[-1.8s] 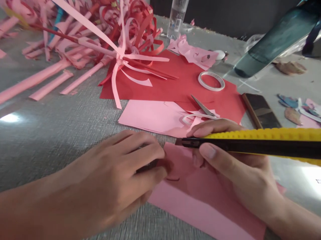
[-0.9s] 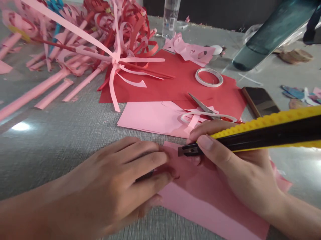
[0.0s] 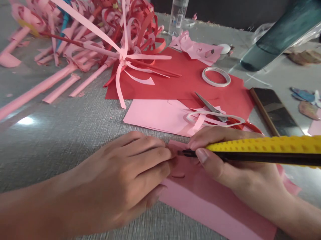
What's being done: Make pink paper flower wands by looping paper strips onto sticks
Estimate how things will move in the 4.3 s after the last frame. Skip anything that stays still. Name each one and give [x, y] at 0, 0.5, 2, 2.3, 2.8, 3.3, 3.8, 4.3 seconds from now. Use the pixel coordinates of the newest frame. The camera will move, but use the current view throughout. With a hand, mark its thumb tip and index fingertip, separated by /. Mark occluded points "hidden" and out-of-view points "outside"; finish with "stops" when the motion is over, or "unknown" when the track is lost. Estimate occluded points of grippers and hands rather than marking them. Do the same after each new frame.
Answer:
yellow and black utility knife: [261, 151] [258, 151] [261, 168] [262, 169] [268, 156] [283, 146] [289, 147] [283, 149]
small pink paper cutout: hidden hidden hidden hidden hidden [179, 166] [179, 168] [182, 174]
left hand: [164, 179]/[174, 170] [164, 179]/[174, 171] [164, 180]/[174, 173] [164, 180]/[176, 172] [158, 182]/[179, 181] [163, 188]/[176, 178] [163, 188]/[169, 168] [163, 185]/[180, 171]
right hand: [194, 149]/[193, 152] [197, 149]/[194, 155] [203, 157]/[207, 164] [204, 160]/[210, 168] [201, 148]/[208, 158] [200, 143]/[207, 159] [202, 145]/[208, 157] [200, 145]/[206, 156]

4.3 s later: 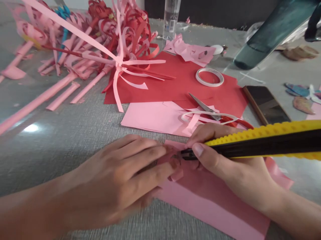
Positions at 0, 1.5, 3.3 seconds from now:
yellow and black utility knife: [261, 143] [283, 174] hidden
small pink paper cutout: [176, 171] [145, 148] [166, 151]
left hand: [158, 182]/[174, 169] [144, 150]/[146, 144] [158, 182]/[169, 160]
right hand: [191, 143]/[196, 154] [189, 162]/[187, 169] unknown

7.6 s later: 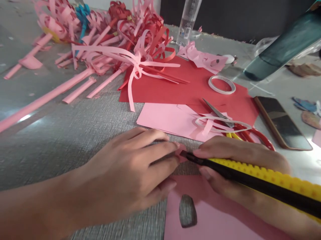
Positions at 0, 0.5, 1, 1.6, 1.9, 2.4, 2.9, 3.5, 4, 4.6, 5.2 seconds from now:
yellow and black utility knife: hidden [267, 164] [271, 144] [269, 148] [267, 146] [275, 149] [274, 152] [276, 154] [275, 154] [273, 157] [272, 152]
left hand: [173, 179]/[182, 165] [170, 177]/[183, 157] [173, 176]/[181, 167] [172, 177]/[177, 168] [172, 177]/[177, 168] [171, 176]/[179, 166] stops

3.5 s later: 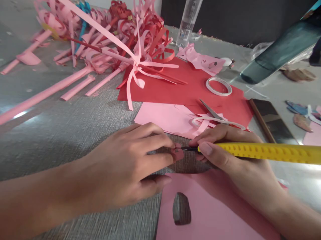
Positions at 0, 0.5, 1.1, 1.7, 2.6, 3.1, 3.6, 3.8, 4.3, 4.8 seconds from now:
yellow and black utility knife: [263, 152] [263, 153] [260, 155] [259, 151] [271, 155] [267, 153] [273, 153] [286, 155] hidden [211, 210]
small pink paper cutout: [178, 153] [177, 153] [177, 154] [178, 154] [178, 153] [178, 153] [178, 154] [178, 154] [169, 153] [180, 148]
left hand: [166, 175]/[175, 162] [167, 174]/[174, 163] [167, 174]/[175, 163] [166, 174]/[175, 164] [166, 173]/[176, 162] [167, 175]/[179, 163] [164, 167]/[169, 158] [164, 163]/[179, 158] [168, 156]/[169, 158] [170, 159]/[181, 155]
right hand: [195, 143]/[196, 146] [195, 145]/[195, 149] [195, 147]/[196, 153] [196, 145]/[198, 154] [196, 145]/[198, 150] [197, 145]/[198, 151] [202, 141]/[203, 149] [211, 140]/[208, 144] [200, 147]/[207, 141] [205, 152]/[175, 150]

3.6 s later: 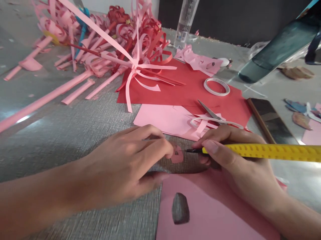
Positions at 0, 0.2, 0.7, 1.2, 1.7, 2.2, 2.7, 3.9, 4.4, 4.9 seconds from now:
small pink paper cutout: [177, 154] [177, 155] [167, 152] [177, 146] [191, 144] [202, 163] [198, 161] [200, 164] [199, 162] [195, 155]
left hand: [163, 167]/[168, 159] [163, 164]/[178, 158] [167, 157]/[168, 159] [169, 159]/[179, 155] [202, 160]/[207, 158] [209, 176]/[217, 166] [206, 181]/[216, 169] [212, 181]/[213, 173] [218, 170]/[201, 158] [209, 168]/[195, 141]
right hand: [200, 141]/[201, 149] [208, 140]/[206, 144] [197, 147]/[204, 141] [203, 152]/[173, 151] [210, 154]/[185, 145] [214, 186]/[191, 185] [203, 170]/[193, 165] [208, 170]/[203, 177] [210, 174]/[206, 180] [204, 169]/[197, 175]

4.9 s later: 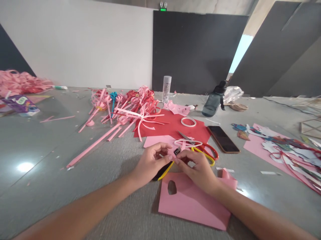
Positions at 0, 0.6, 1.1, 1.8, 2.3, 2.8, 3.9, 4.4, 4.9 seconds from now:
yellow and black utility knife: [166, 169] [166, 169] [167, 135] [164, 136] stops
pink paper sheet with a cut-out hole: [194, 199] [195, 193] [190, 161] stops
small pink paper cutout: [173, 155] [159, 142] [155, 142] [166, 162] [159, 162] [159, 164] stops
white tape roll: [189, 122] [189, 122] [189, 122] [189, 121] [203, 140] [192, 188] [162, 153] [213, 123] [204, 127]
left hand: [174, 155]/[171, 149] [161, 142]/[160, 143] [154, 134]/[155, 141] [168, 165]/[169, 167] [157, 169]/[165, 170] [159, 165]/[163, 158] [158, 141]/[158, 152] [151, 140]/[155, 133] [156, 146]/[161, 143]
right hand: [175, 158]/[175, 164] [167, 203]/[159, 174] [161, 151]/[157, 142] [195, 123]/[193, 125] [201, 135]/[196, 132] [186, 174]/[181, 173] [164, 150]/[165, 145] [221, 117]/[214, 121] unknown

